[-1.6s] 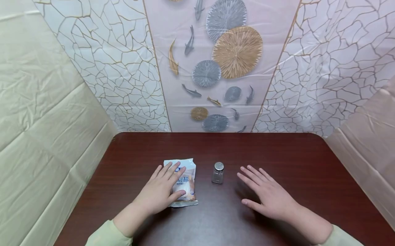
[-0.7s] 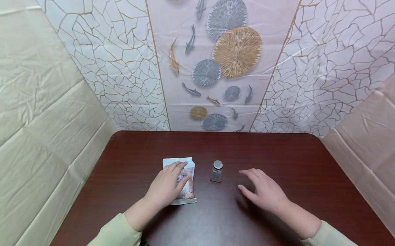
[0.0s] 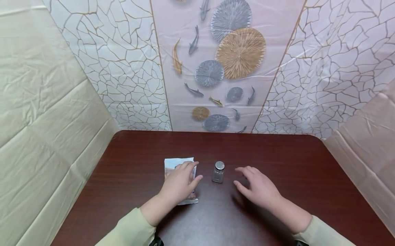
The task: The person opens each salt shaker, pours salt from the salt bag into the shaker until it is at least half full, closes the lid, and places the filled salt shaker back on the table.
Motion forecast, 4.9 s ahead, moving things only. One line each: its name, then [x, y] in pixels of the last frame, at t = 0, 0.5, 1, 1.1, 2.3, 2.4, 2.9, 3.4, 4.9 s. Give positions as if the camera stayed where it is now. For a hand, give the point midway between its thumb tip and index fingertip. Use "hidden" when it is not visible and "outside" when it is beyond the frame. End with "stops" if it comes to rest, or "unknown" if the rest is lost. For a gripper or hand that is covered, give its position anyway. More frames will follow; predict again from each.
left hand: [204, 168] [212, 169] [217, 169] [218, 169] [222, 169] [223, 169] [222, 170] [223, 169] [226, 172]
right hand: [238, 175] [235, 173] [232, 171] [232, 171] [226, 166] [225, 166] stops

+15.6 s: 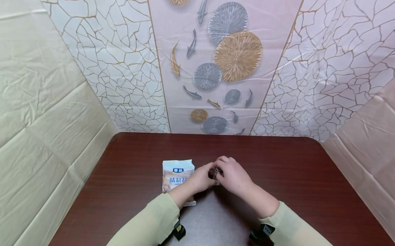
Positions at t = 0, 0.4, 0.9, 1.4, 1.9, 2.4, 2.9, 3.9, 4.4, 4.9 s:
round silver shaker lid: [218, 169] [219, 168] [220, 167] [220, 167] [219, 168] [219, 167] [223, 164] [231, 166] [234, 169] [236, 172]
right hand: [219, 169] [218, 164] [220, 167] [220, 167] [220, 169] [219, 167] [223, 164] [231, 165] [235, 168] [237, 171]

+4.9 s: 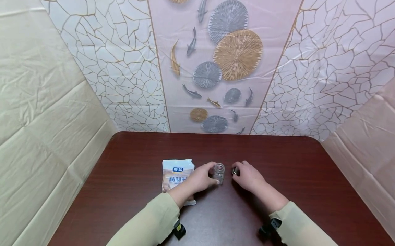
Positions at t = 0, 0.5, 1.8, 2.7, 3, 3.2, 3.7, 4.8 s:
left hand: [224, 173] [224, 174] [223, 173] [217, 173] [215, 176] [212, 177] [201, 180] [179, 182]
right hand: [237, 171] [238, 169] [238, 169] [238, 167] [237, 167] [238, 169] [236, 171] [215, 167]

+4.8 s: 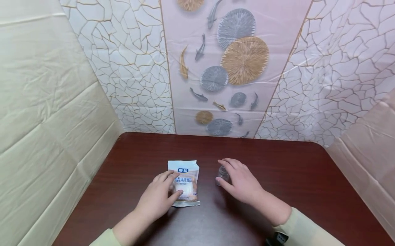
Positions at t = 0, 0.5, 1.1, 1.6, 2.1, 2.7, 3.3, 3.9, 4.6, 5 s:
left hand: [185, 182] [179, 181] [176, 182] [176, 182] [177, 184] [181, 185] [182, 185] [180, 183] stops
right hand: [221, 169] [207, 169] [196, 171] [191, 168] [189, 165] [188, 164] [189, 162] [191, 163] [192, 161] [193, 159]

